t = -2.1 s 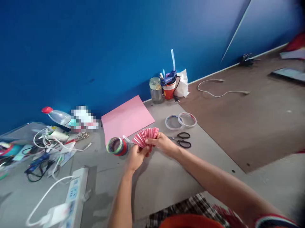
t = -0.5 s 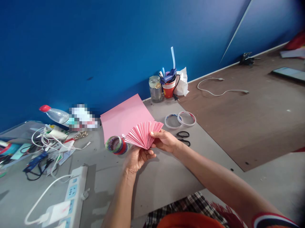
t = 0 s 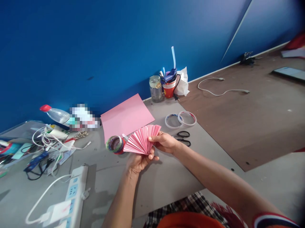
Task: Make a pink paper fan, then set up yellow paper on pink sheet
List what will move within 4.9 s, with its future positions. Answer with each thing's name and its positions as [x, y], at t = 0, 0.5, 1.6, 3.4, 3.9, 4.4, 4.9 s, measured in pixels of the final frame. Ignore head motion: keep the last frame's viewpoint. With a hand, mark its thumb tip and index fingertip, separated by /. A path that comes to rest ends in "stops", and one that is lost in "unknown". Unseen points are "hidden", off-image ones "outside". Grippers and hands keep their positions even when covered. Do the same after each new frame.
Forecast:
pink pleated paper fan: [142, 139] [141, 144] [143, 135] [139, 141] [146, 133] [147, 136] [149, 137]
left hand: [149, 145]/[152, 146] [146, 144]/[153, 145] [140, 142]/[138, 142] [145, 146]/[145, 149] [146, 146]/[147, 144] [148, 147]/[147, 145] unknown
right hand: [148, 139]/[147, 143] [149, 142]/[149, 146] [159, 125]/[154, 121] [154, 134]/[148, 131] [153, 132]/[148, 129] [155, 131]/[149, 128] [155, 131]/[150, 128]

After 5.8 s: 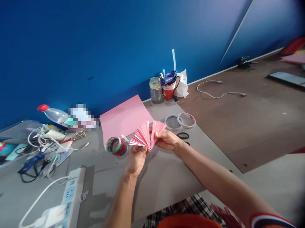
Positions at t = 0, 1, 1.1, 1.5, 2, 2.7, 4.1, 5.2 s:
pink pleated paper fan: [147, 135] [150, 137] [150, 137] [150, 137] [151, 134] [151, 135] [150, 129] [151, 129]
left hand: [148, 146]/[147, 148] [150, 148]/[148, 151] [150, 149]/[148, 152] [151, 148]/[150, 152] [151, 146]/[152, 149] [152, 145]/[150, 149] [149, 145]/[147, 147] [153, 146]/[156, 147]
right hand: [156, 134]/[148, 132] [157, 138]/[150, 137] [157, 137]/[150, 137] [156, 137]/[150, 137] [155, 136]/[151, 138] [155, 137]/[150, 138] [153, 139]/[149, 141] [152, 132]/[152, 129]

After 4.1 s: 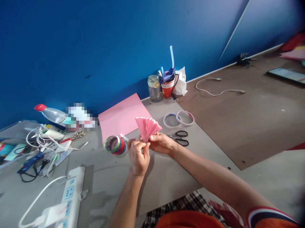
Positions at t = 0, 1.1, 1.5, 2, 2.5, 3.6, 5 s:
pink pleated paper fan: [147, 128] [149, 128] [151, 133] [154, 136] [149, 132] [152, 133] [147, 128]
left hand: [147, 144]/[145, 145] [151, 144]/[154, 145] [151, 146]/[154, 147] [155, 146]/[152, 143] [150, 142]/[151, 142] [152, 144]/[153, 145] [146, 140]/[146, 144]
right hand: [151, 138]/[147, 139] [150, 131]/[149, 127] [151, 128]/[147, 126] [151, 127]/[153, 129] [154, 126]/[145, 127] [151, 129]/[148, 126] [145, 140]/[141, 136]

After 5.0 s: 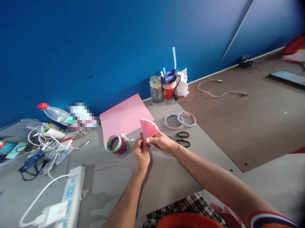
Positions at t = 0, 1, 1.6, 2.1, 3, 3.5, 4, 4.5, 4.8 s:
pink pleated paper fan: [148, 129] [142, 127] [134, 126] [134, 126] [140, 123] [140, 122] [139, 125] stops
left hand: [147, 140]/[147, 144] [144, 138]/[142, 138] [136, 136]/[133, 139] [136, 135]/[133, 139] [141, 136]/[140, 135] [141, 135]/[141, 137] [140, 136]/[139, 139] [140, 136]/[139, 140] [137, 137]/[136, 140]
right hand: [146, 140]/[143, 136] [148, 132]/[147, 133] [147, 134]/[147, 136] [147, 136]/[147, 137] [149, 130]/[149, 133] [150, 131]/[149, 133] [159, 122]/[158, 116] [156, 126]/[158, 125] [157, 126]/[156, 124]

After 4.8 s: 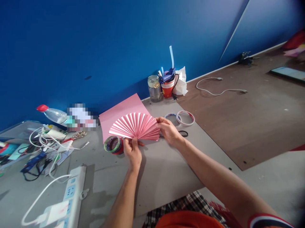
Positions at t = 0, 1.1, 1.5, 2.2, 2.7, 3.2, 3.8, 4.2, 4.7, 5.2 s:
pink pleated paper fan: [135, 125] [148, 129] [150, 132] [149, 132] [144, 130] [151, 132] [153, 131] [151, 132] [140, 128] [138, 128]
left hand: [135, 137]/[134, 140] [142, 138]/[141, 138] [143, 139]/[142, 138] [142, 139]/[141, 142] [141, 139]/[140, 142] [144, 146]/[148, 142] [144, 141]/[142, 136] [149, 141]/[147, 142] [140, 137]/[138, 143] [138, 137]/[136, 142]
right hand: [155, 125]/[154, 124] [155, 124]/[156, 125] [155, 125]/[157, 125] [156, 120]/[155, 122] [160, 115]/[159, 118] [162, 116]/[154, 119] [158, 124]/[155, 121] [156, 123]/[154, 122] [154, 135]/[152, 134] [155, 136]/[154, 137]

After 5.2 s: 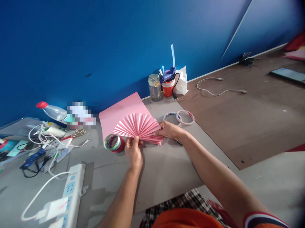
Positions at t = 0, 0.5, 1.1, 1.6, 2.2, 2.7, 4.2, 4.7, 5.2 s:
pink pleated paper fan: [138, 127] [142, 128] [148, 129] [153, 136] [155, 136] [150, 132] [150, 139] [150, 140] [149, 142]
stack of colored tape rolls: [114, 143] [114, 143] [114, 143] [114, 143] [114, 143] [114, 143] [111, 143] [89, 140] [88, 142]
left hand: [137, 136]/[136, 140] [140, 136]/[138, 141] [142, 137]/[141, 139] [141, 136]/[137, 131] [146, 137]/[146, 138] [141, 136]/[140, 136] [121, 142]/[92, 134] [97, 136]/[69, 134] [96, 138]/[68, 134]
right hand: [155, 135]/[154, 136] [156, 121]/[152, 116] [161, 116]/[158, 112] [156, 125]/[153, 119] [157, 125]/[153, 120] unknown

